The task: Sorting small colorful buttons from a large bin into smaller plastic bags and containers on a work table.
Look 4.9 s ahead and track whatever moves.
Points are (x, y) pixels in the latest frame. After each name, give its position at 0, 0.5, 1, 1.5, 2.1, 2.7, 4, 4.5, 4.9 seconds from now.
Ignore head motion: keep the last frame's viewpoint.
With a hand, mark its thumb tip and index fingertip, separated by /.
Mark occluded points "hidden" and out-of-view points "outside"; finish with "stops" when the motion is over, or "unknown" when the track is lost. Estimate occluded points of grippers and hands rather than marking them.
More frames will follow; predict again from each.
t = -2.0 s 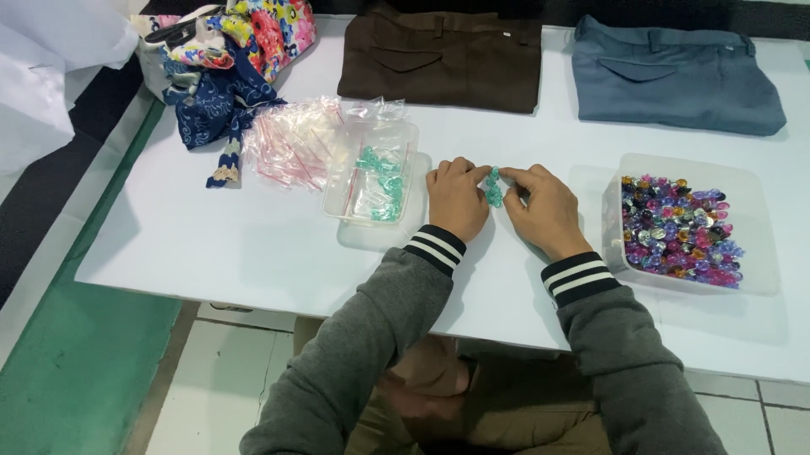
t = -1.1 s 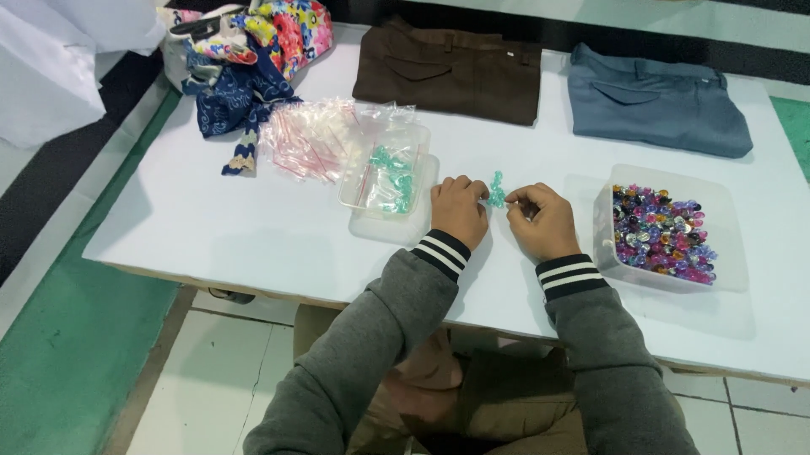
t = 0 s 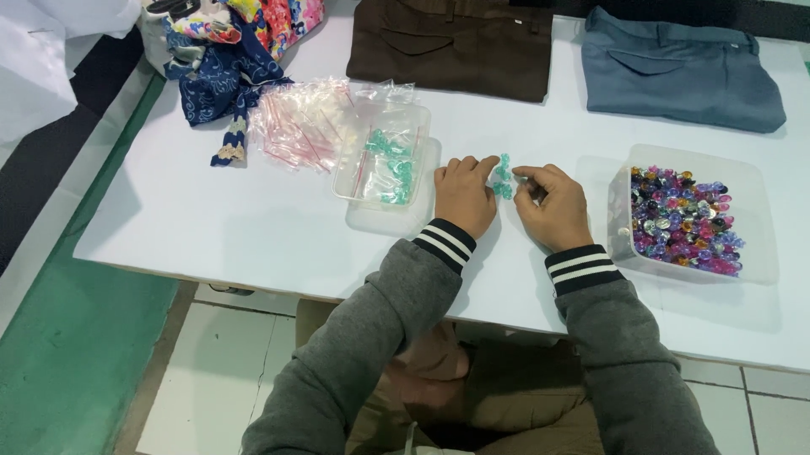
small clear zip bag with red seal: hidden hidden hidden hidden hidden hidden (419, 94) (507, 124) (500, 114)
left hand: (481, 189)/(494, 163) (487, 179)/(498, 161) (489, 181)/(498, 162) (478, 203)/(480, 169) (397, 340)/(393, 292) (269, 146)/(268, 117) (427, 165)/(393, 100) (512, 138)/(513, 72) (509, 135)/(510, 73)
right hand: (525, 188)/(513, 177) (521, 168)/(510, 152) (514, 177)/(508, 167) (525, 187)/(530, 158) (404, 296)/(402, 289) (286, 159)/(301, 132) (458, 92)/(451, 78) (529, 118)/(525, 112) (518, 107)/(512, 106)

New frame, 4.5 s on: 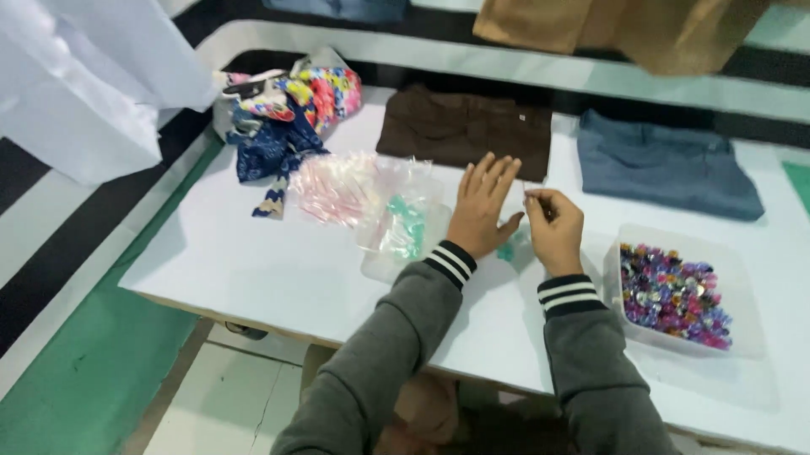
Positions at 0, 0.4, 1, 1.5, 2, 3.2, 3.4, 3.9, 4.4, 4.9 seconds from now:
small clear zip bag with red seal: (513, 202) (508, 193) (512, 195) (513, 193) (516, 199) (501, 191) (502, 190) (503, 189) (516, 197) (516, 193)
translucent green button: (521, 238) (521, 238) (521, 238) (521, 238) (521, 238) hidden hidden (527, 212) (530, 186) hidden
left hand: (518, 214)/(518, 162) (515, 211)/(516, 161) (521, 213)/(520, 167) (525, 210)/(521, 170) (525, 213)/(526, 182) (513, 201)/(505, 170) (515, 201)/(505, 171) (516, 200)/(504, 169) (529, 211)/(521, 177) (531, 202)/(518, 172)
right hand: (532, 198)/(528, 193) (522, 189)/(517, 187) (529, 192)/(526, 195) (531, 188)/(523, 193) (531, 197)/(527, 200) (524, 232)/(515, 214) (520, 235)/(508, 226) (529, 213)/(525, 206) (535, 188)/(532, 181) (546, 196)/(542, 191)

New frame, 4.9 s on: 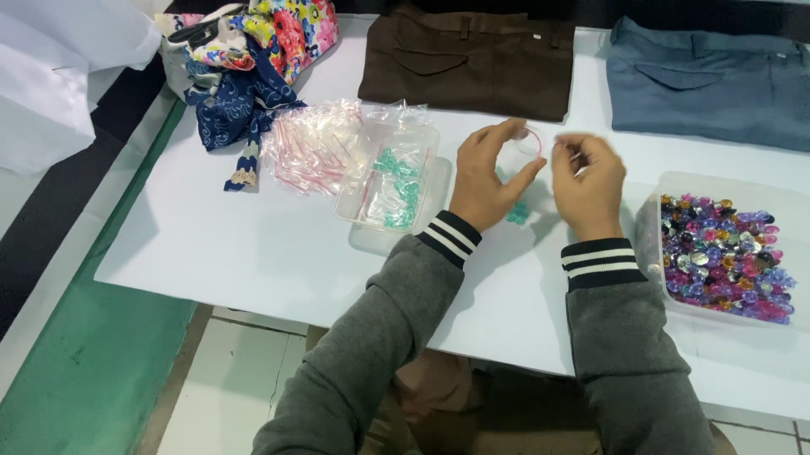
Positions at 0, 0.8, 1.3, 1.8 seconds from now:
small clear zip bag with red seal: (523, 149) (507, 143) stops
left hand: (542, 160)/(525, 121) (528, 150)/(507, 115) (524, 151)/(502, 118) (530, 153)/(512, 123)
right hand: (562, 148)/(557, 142) (524, 209)/(509, 198) (535, 196)/(525, 183) (528, 198)/(520, 187)

